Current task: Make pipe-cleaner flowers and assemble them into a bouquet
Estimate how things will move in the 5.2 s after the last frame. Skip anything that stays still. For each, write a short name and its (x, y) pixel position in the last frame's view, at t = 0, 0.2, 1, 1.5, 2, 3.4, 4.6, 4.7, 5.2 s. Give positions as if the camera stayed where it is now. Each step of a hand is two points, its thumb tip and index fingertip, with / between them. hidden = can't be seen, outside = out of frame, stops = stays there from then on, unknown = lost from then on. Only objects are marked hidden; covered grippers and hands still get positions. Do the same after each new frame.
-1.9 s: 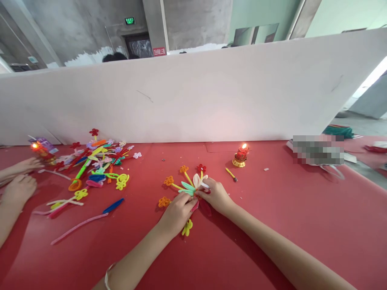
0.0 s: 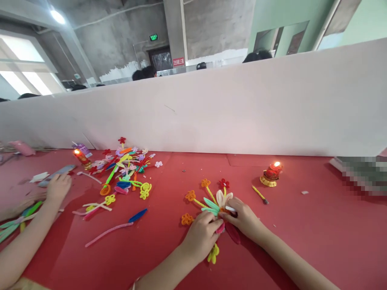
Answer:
multicolored pipe-cleaner flower with green stem: (216, 209) (218, 208) (219, 207) (224, 211) (227, 215) (229, 219) (228, 219) (228, 218) (226, 216)
translucent glue stick: (230, 209) (230, 208) (232, 205) (244, 197) (262, 208) (288, 214) stops
left hand: (222, 225)/(225, 226) (222, 226)/(225, 227) (221, 226)/(224, 223) (221, 236)/(225, 220) (234, 202)/(227, 185) (251, 208)/(244, 187) (251, 201)/(245, 186) (249, 199)/(244, 184) (242, 197)/(234, 181)
right hand: (222, 211)/(231, 216) (222, 211)/(230, 215) (223, 210)/(231, 213) (231, 201)/(242, 209) (253, 210)/(269, 220) (276, 216)/(293, 226) stops

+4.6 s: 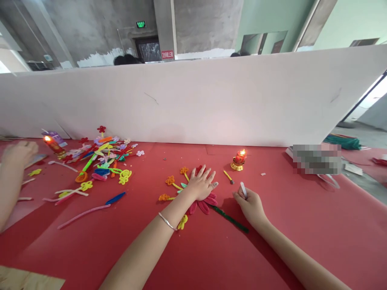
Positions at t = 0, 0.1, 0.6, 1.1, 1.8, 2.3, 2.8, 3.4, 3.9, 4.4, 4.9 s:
multicolored pipe-cleaner flower with green stem: (200, 201) (200, 200) (198, 198) (198, 198) (196, 193) (196, 193) (196, 193) (196, 193) (196, 193) (193, 186) (191, 182)
translucent glue stick: (244, 190) (244, 189) (243, 188) (243, 188) (234, 181) (235, 182) (232, 205) (227, 209) (226, 207) (234, 200) (248, 191)
left hand: (218, 183)/(216, 172) (217, 181)/(215, 170) (211, 180)/(207, 167) (212, 182)/(206, 169) (178, 173)/(181, 169) (153, 169)/(156, 169) (160, 173)/(161, 175) (187, 222)/(178, 227) (189, 220)/(170, 219) (155, 169)/(153, 181) (147, 163)/(159, 169)
right hand: (234, 192)/(246, 199) (234, 192)/(246, 199) (235, 192)/(246, 198) (235, 192)/(245, 198) (238, 184)/(235, 192) (235, 187)/(238, 191) (226, 213)/(236, 208) (225, 220)/(231, 218) (227, 217)/(232, 218) (234, 201)/(235, 205) (235, 192)/(240, 204)

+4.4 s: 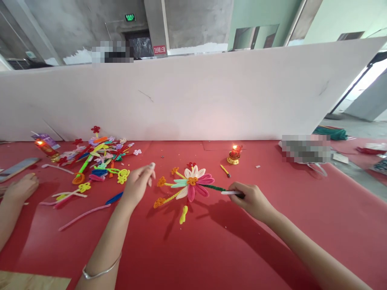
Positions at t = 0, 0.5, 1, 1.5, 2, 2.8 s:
multicolored pipe-cleaner flower with green stem: (192, 182) (189, 178) (189, 191) (193, 194) (194, 194) (190, 196)
translucent glue stick: (231, 193) (244, 183) (224, 194) (213, 176) (204, 180) (204, 182)
left hand: (154, 167)/(153, 179) (145, 162)/(158, 167) (159, 173)/(161, 173) (191, 197)/(190, 203) (191, 195)/(190, 202) (189, 192)/(188, 200)
right hand: (231, 194)/(232, 197) (232, 186)/(237, 197) (221, 198)/(230, 207) (215, 181)/(208, 180) (209, 182)/(199, 177) (211, 183)/(202, 178)

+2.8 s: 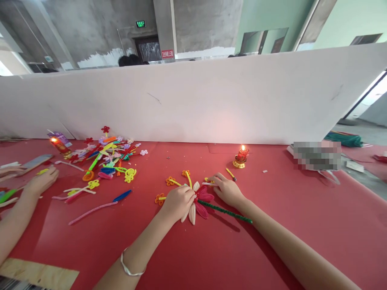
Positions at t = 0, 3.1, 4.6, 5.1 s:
translucent glue stick: (209, 184) (257, 149) (255, 150) (235, 165)
long pink pipe cleaner: (93, 209) hidden (147, 180) (178, 183)
left hand: (194, 193)/(193, 201) (127, 177)/(128, 175) (146, 180)/(143, 183) (179, 181)/(178, 190)
right hand: (216, 185)/(207, 180) (259, 148)/(254, 153) (257, 149)/(251, 150) (242, 162)/(236, 161)

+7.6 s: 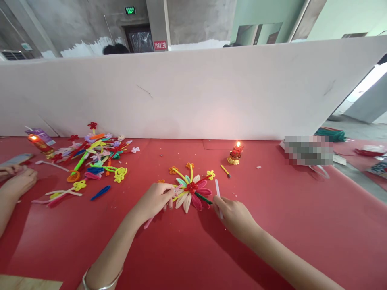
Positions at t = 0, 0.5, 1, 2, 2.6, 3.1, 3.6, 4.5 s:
long pink pipe cleaner: (158, 209) (178, 199) hidden hidden hidden hidden hidden hidden
left hand: (175, 190)/(174, 200) (184, 198)/(183, 211) (186, 197)/(187, 207) (181, 198)/(188, 195) (184, 196)/(188, 195) (179, 199)/(189, 191) stops
right hand: (220, 204)/(219, 212) (217, 203)/(217, 210) (220, 206)/(215, 210) (220, 208)/(212, 209) (221, 209)/(216, 212) (221, 209)/(214, 211) (222, 210)/(214, 210) (221, 209)/(216, 213)

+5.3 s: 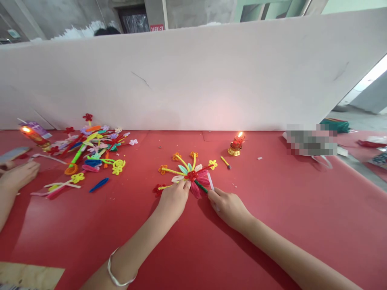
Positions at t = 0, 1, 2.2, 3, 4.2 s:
multicolored pipe-cleaner flower with green stem: (192, 176) (192, 177) (192, 176) (202, 150) (177, 193)
translucent glue stick: (211, 183) (211, 183) (214, 182) (245, 177) (198, 221)
long pink pipe cleaner: hidden hidden hidden (181, 170) (204, 180)
left hand: (178, 191)/(188, 184) (179, 191)/(188, 185) (184, 185)/(185, 182) (145, 160)/(150, 158) (166, 170)/(166, 161)
right hand: (219, 200)/(214, 204) (219, 200)/(215, 204) (220, 200)/(216, 204) (232, 181)/(239, 195) (194, 233)/(197, 235)

